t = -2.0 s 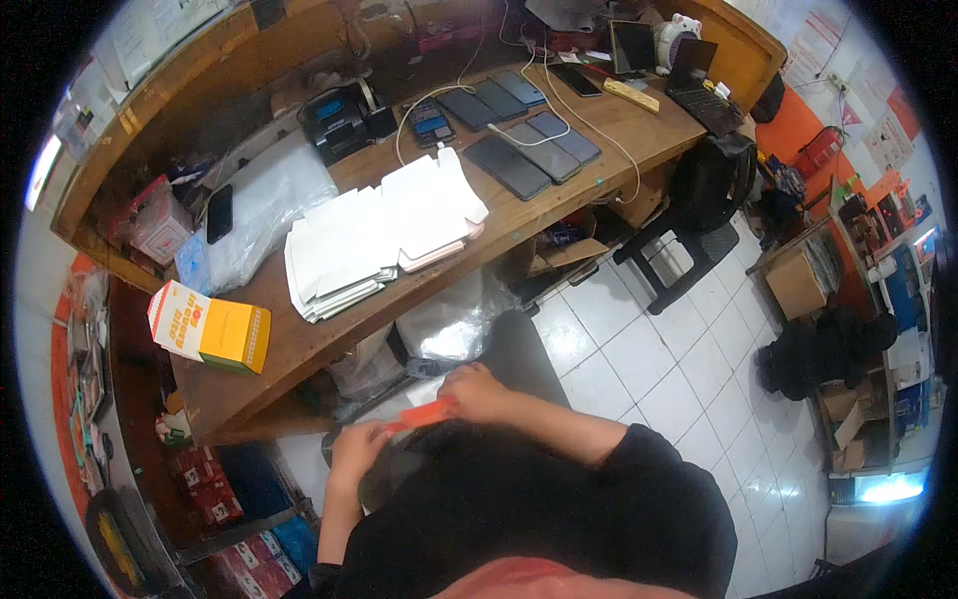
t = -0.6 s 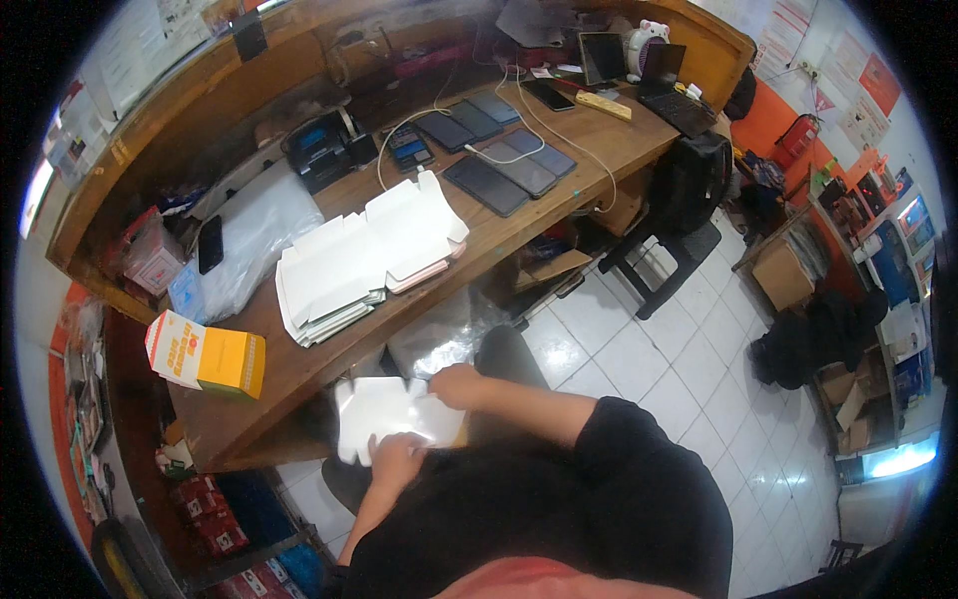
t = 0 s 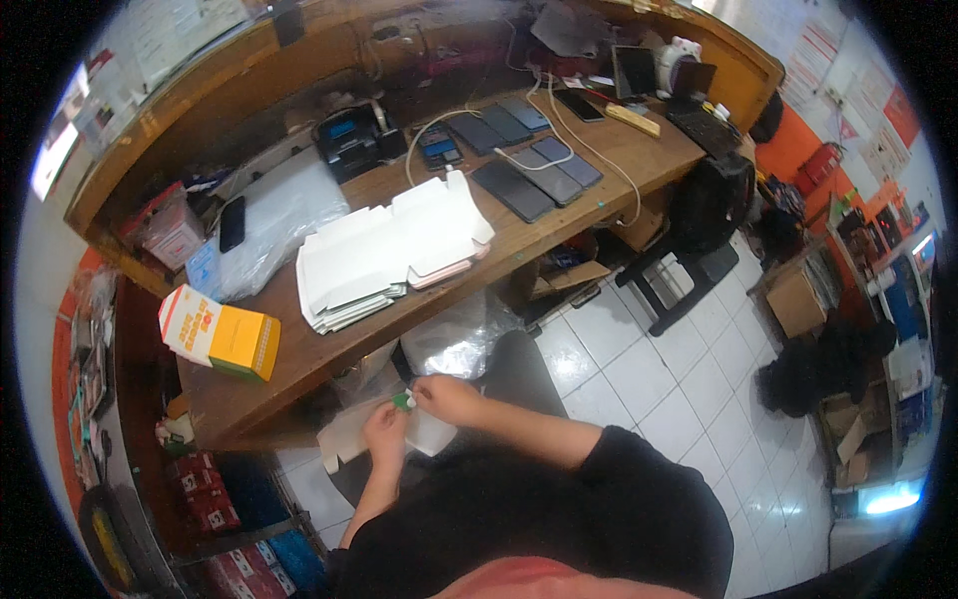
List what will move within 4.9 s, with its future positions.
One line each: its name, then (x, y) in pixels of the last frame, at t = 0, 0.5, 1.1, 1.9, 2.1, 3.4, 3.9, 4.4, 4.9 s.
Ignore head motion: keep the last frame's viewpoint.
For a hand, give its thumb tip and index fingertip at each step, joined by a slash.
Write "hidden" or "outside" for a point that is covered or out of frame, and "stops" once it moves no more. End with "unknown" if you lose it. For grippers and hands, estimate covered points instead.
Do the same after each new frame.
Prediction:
yellow, green and orange paper food box: (386, 427) (379, 410) (414, 429) (388, 418) (391, 410) (417, 399) (415, 411) (429, 416) (406, 421)
left hand: (398, 411)/(397, 405) (398, 406)/(401, 399) (381, 406)/(409, 409) (377, 403)/(371, 394) (388, 400)/(385, 392) (415, 431)/(423, 420) (422, 439)/(432, 427) (421, 445)/(428, 446) (378, 420)/(371, 402)
right hand: (416, 399)/(421, 397) (403, 407)/(403, 398) (399, 399)/(395, 390) (390, 400)/(404, 406) (389, 396)/(396, 402) (435, 428)/(425, 426) (432, 431)/(426, 428) (428, 433)/(418, 426) (373, 379)/(351, 349)

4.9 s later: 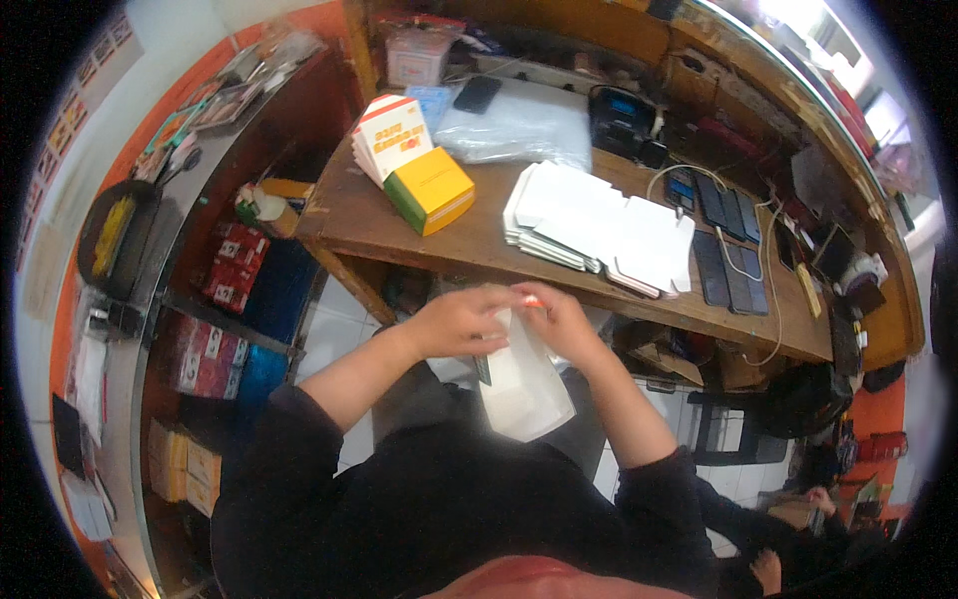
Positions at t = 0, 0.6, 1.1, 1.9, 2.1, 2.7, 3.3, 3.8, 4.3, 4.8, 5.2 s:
yellow, green and orange paper food box: (519, 367) (506, 307) (491, 309) (509, 313) (488, 313) (411, 170) stops
yellow, green and orange paper food box: (602, 223) (602, 223) (602, 223) (602, 223) (602, 223) (602, 223) (602, 223) (611, 225) (659, 243) (532, 367) (505, 362)
left hand: (503, 349)/(505, 329) (487, 238)/(502, 247) (449, 230)/(455, 233) (504, 295)/(506, 276) (437, 273)/(458, 266) (391, 298)/(391, 276) (399, 315)/(401, 300) (422, 311)/(425, 294) (436, 310)/(438, 294) (490, 340)/(491, 331) (479, 361)/(487, 353)
right hand: (519, 313)/(520, 275) (532, 263)/(522, 275) (513, 299)/(506, 289) (509, 310)/(518, 265) (512, 330)/(521, 271) (412, 202)/(423, 167) (522, 230)/(536, 180) (560, 238)/(574, 241) (640, 225)/(645, 201) (520, 352)/(519, 340) (502, 366)/(500, 359)

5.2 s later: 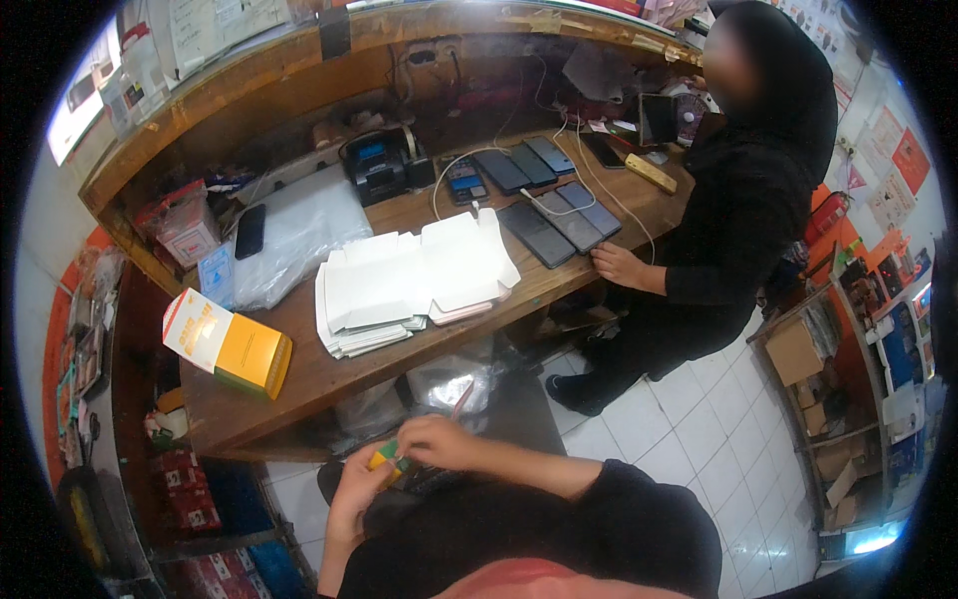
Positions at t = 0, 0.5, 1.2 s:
yellow, green and orange paper food box: (410, 449) (411, 465) (375, 437)
left hand: (392, 462)/(394, 449) (418, 471)/(418, 457) (378, 449)/(377, 432)
right hand: (409, 455)/(403, 451) (421, 459)/(418, 453) (400, 453)/(387, 430)

